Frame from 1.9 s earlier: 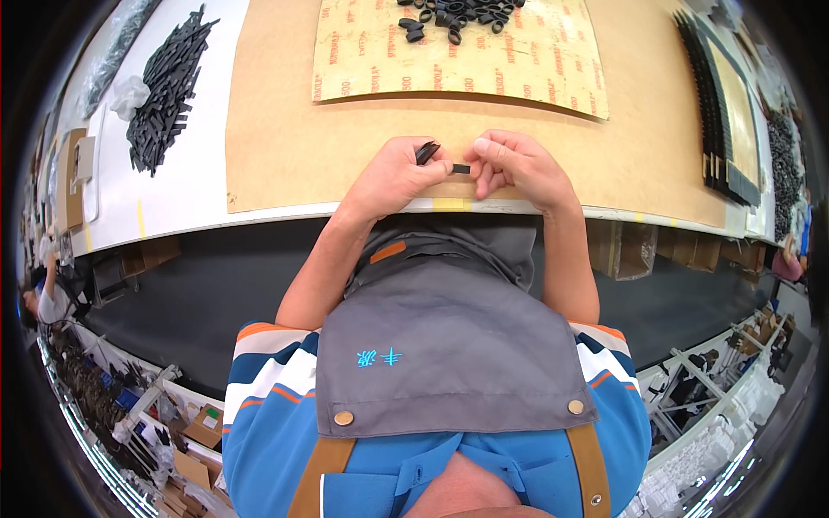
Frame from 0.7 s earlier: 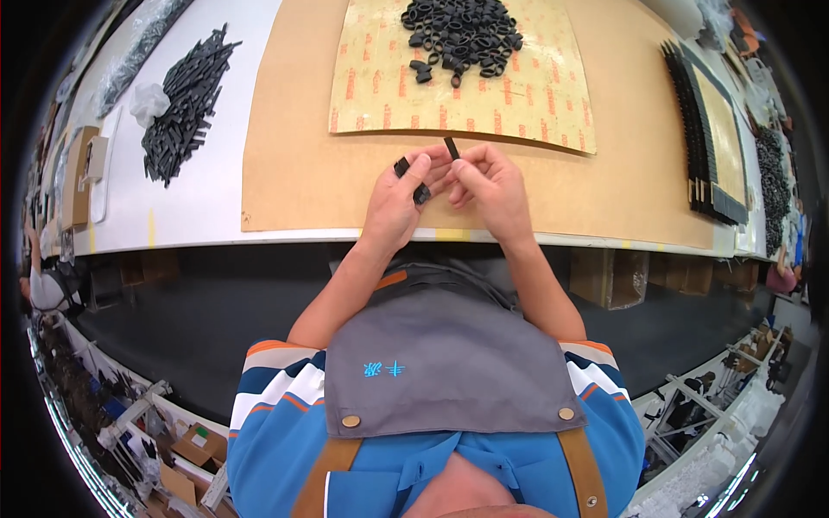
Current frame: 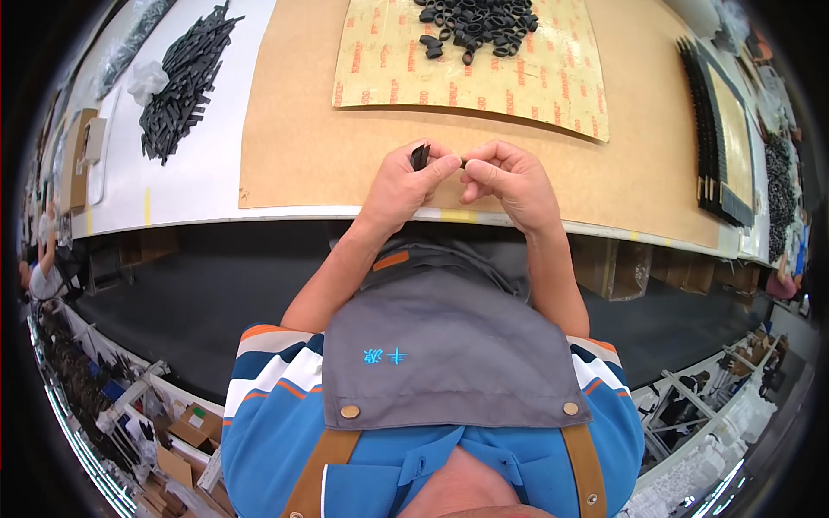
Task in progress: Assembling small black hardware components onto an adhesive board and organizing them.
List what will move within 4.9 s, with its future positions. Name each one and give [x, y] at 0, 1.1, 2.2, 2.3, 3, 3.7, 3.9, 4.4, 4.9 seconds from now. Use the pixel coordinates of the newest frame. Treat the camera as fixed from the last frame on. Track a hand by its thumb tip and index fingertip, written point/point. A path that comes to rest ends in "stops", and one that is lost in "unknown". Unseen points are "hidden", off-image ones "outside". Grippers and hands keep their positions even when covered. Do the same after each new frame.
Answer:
black strip loop: [462, 163] [470, 172] [462, 178] [462, 178] [461, 179] [463, 181] [464, 179] [458, 183] [484, 123]
left hand: [453, 155]/[446, 163] [450, 172]/[448, 178] [457, 177]/[449, 184] [457, 177]/[449, 184] [456, 177]/[449, 184] [455, 178]/[449, 184] [452, 178]/[449, 183] [452, 180]/[445, 183] [436, 148]/[442, 160]
right hand: [473, 162]/[470, 162] [483, 177]/[472, 166] [471, 177]/[477, 172] [471, 177]/[477, 172] [470, 179]/[475, 172] [467, 171]/[465, 170] [476, 168]/[474, 184] [465, 180]/[467, 200] [471, 121]/[475, 133]

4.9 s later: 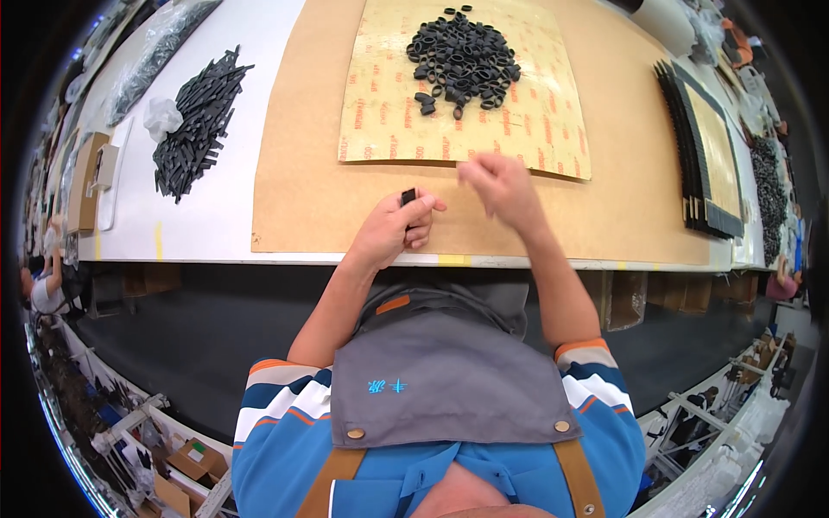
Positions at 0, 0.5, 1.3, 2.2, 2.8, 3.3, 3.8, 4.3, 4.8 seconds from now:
bundle of black strips: [408, 198] [416, 205] [416, 208] [421, 207] [428, 211] [429, 213] stops
black strip loop: [473, 173] [493, 118] stops
black strip loop: hidden hidden [451, 209] [463, 219] [456, 226] [455, 226] [454, 230] [457, 228] hidden
left hand: [431, 198]/[437, 209] [428, 186]/[450, 177] [444, 203]/[440, 211] [445, 219]/[441, 227] [450, 224]/[444, 231] [449, 224]/[443, 231] [451, 227]/[444, 232] [450, 226]/[443, 231] [448, 235]/[442, 238]
right hand: [461, 172]/[466, 183] [431, 205]/[433, 206] [458, 208]/[455, 206] [472, 223]/[465, 214] [465, 224]/[466, 223] [462, 224]/[467, 222] [460, 225]/[464, 221] [468, 222]/[464, 234] [455, 233]/[460, 251]

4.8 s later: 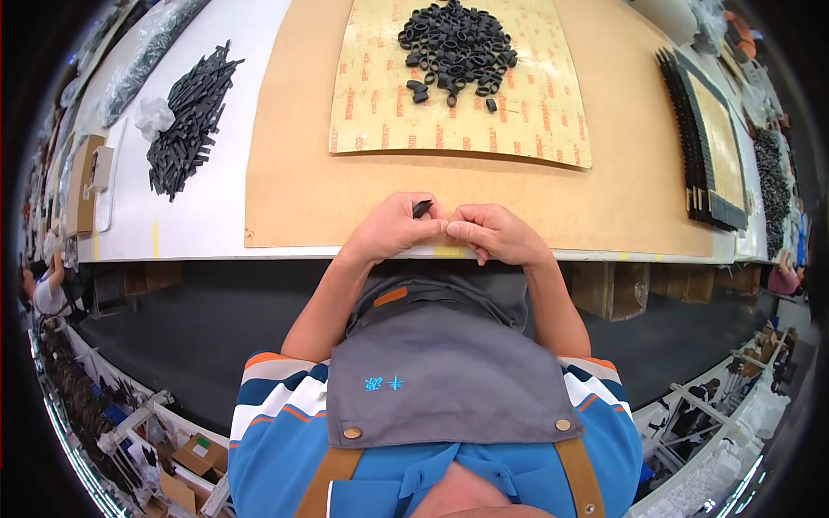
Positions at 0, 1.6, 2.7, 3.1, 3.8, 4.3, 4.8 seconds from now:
left hand: [445, 226]/[438, 229] [445, 205]/[436, 208] [444, 213]/[438, 219] [446, 211]/[440, 219] [446, 212]/[440, 219] stops
right hand: [452, 224]/[457, 242] [455, 208]/[449, 203] [473, 210]/[464, 206] [463, 211]/[464, 211] [460, 212]/[463, 211] [459, 213]/[463, 212] [452, 211]/[456, 210]

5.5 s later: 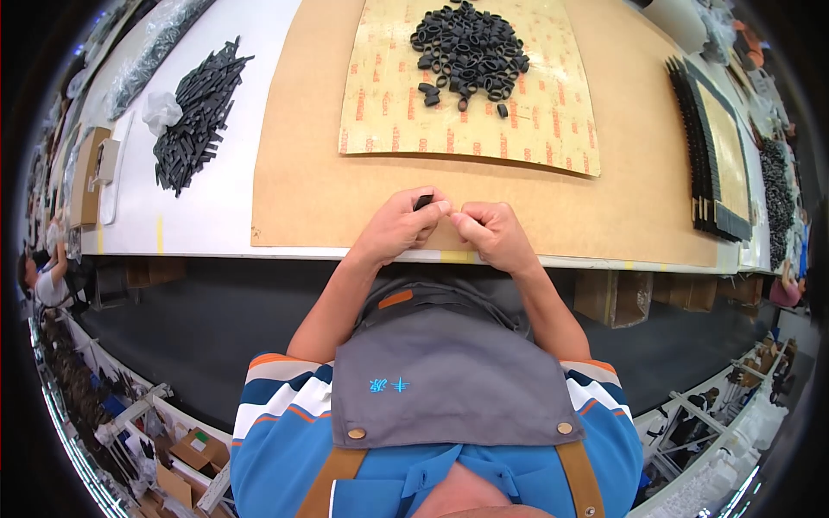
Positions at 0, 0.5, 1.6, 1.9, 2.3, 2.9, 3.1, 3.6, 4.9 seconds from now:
black strip loop: [480, 158] [498, 113] [498, 110] [491, 106] stops
black strip loop: hidden hidden hidden [447, 183] [456, 203] [457, 214] stops
left hand: [447, 208]/[448, 217] [427, 181]/[453, 175] [427, 178]/[435, 180] [427, 177]/[444, 191] [448, 200]/[446, 204] [451, 212]/[444, 219] stops
right hand: [454, 212]/[463, 235] [428, 215]/[430, 214] [519, 109]/[516, 112] [466, 181]/[465, 184] [464, 201]/[462, 201] [466, 212]/[467, 212] [465, 222]/[465, 217] [478, 218]/[471, 212] [468, 217]/[472, 215]

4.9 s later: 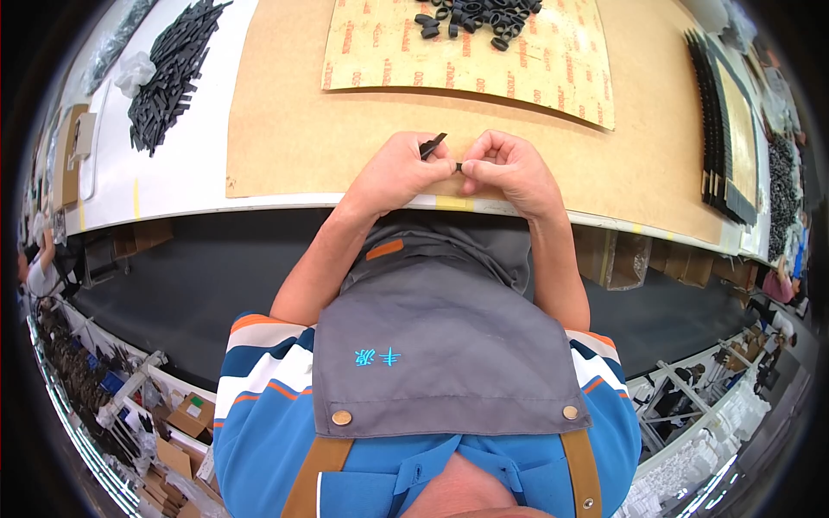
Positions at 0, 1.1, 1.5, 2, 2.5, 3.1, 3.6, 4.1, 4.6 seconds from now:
bundle of black strips: [431, 145] [403, 147] [396, 135] [406, 145] [387, 140] [390, 136] [409, 145] [411, 152] [419, 147]
black strip loop: hidden hidden hidden hidden [436, 132] [442, 137] [448, 152] [453, 167] [466, 166]
left hand: [451, 164]/[442, 172] [434, 165]/[432, 160] [417, 136]/[433, 147] [421, 127]/[451, 118] [404, 120]/[425, 132] [415, 121]/[428, 131] [448, 156]/[435, 162] [447, 166]/[442, 170] [450, 163]/[443, 173]
right hand: [466, 166]/[471, 163] [443, 173]/[447, 190] [461, 71]/[463, 78] [421, 152]/[422, 155] [460, 137]/[456, 139] [462, 138]/[460, 140] [461, 161]/[457, 160] [462, 168]/[466, 166] [484, 171]/[473, 160]

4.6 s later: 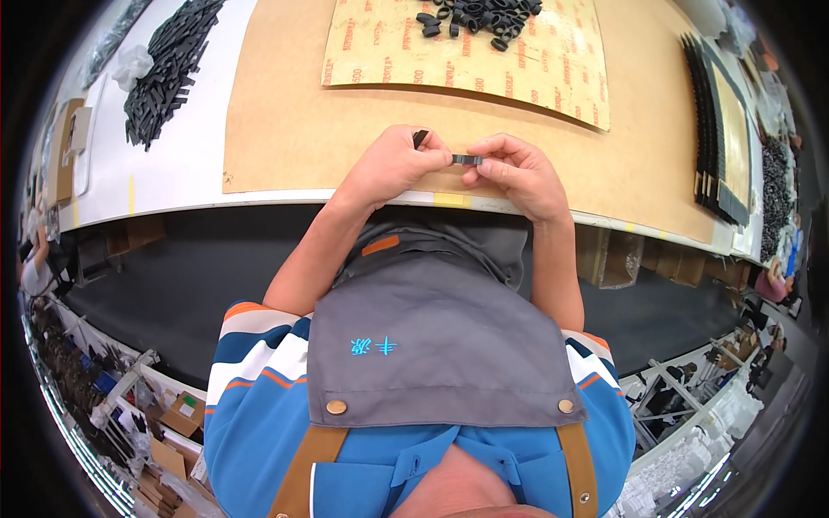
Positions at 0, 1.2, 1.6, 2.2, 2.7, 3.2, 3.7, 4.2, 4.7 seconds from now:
bundle of black strips: [420, 139] [426, 140] [425, 141] [423, 142] [419, 151] [426, 129] [398, 123] [400, 118] [418, 136]
black strip loop: [466, 159] [456, 160] [456, 160] [462, 162] [484, 119] [506, 77] [527, 40] stops
left hand: [450, 156]/[443, 165] [452, 159]/[443, 166] [451, 159]/[443, 168] [449, 161]/[442, 167] [446, 168]/[441, 168] [455, 140]/[459, 154] [423, 107]/[455, 109] [416, 111]/[434, 120] [447, 128]/[448, 137]
right hand: [484, 164]/[473, 153] [467, 158]/[471, 156] [466, 160]/[471, 157] [479, 152]/[475, 165] [455, 169]/[467, 189] [488, 97]/[488, 105] [421, 140]/[426, 138] [469, 129]/[460, 129] [463, 132]/[460, 132]

